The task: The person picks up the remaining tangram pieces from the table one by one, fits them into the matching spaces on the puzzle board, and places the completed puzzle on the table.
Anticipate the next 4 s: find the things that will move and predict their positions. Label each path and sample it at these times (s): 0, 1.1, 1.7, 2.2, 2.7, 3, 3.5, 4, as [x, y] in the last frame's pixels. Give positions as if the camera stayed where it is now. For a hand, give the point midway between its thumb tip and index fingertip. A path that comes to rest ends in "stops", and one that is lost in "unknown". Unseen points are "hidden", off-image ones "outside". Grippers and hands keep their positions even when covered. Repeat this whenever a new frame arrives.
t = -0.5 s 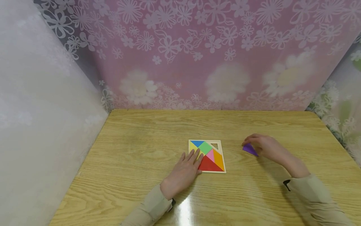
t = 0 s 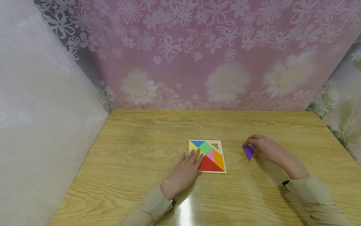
purple triangular tangram piece: [249, 151] [245, 148] [242, 142] [230, 141] [218, 140] [217, 142] [215, 146] hidden
right hand: [251, 150] [249, 145] [242, 139] [231, 138] [222, 138] [220, 141] [219, 143] unknown

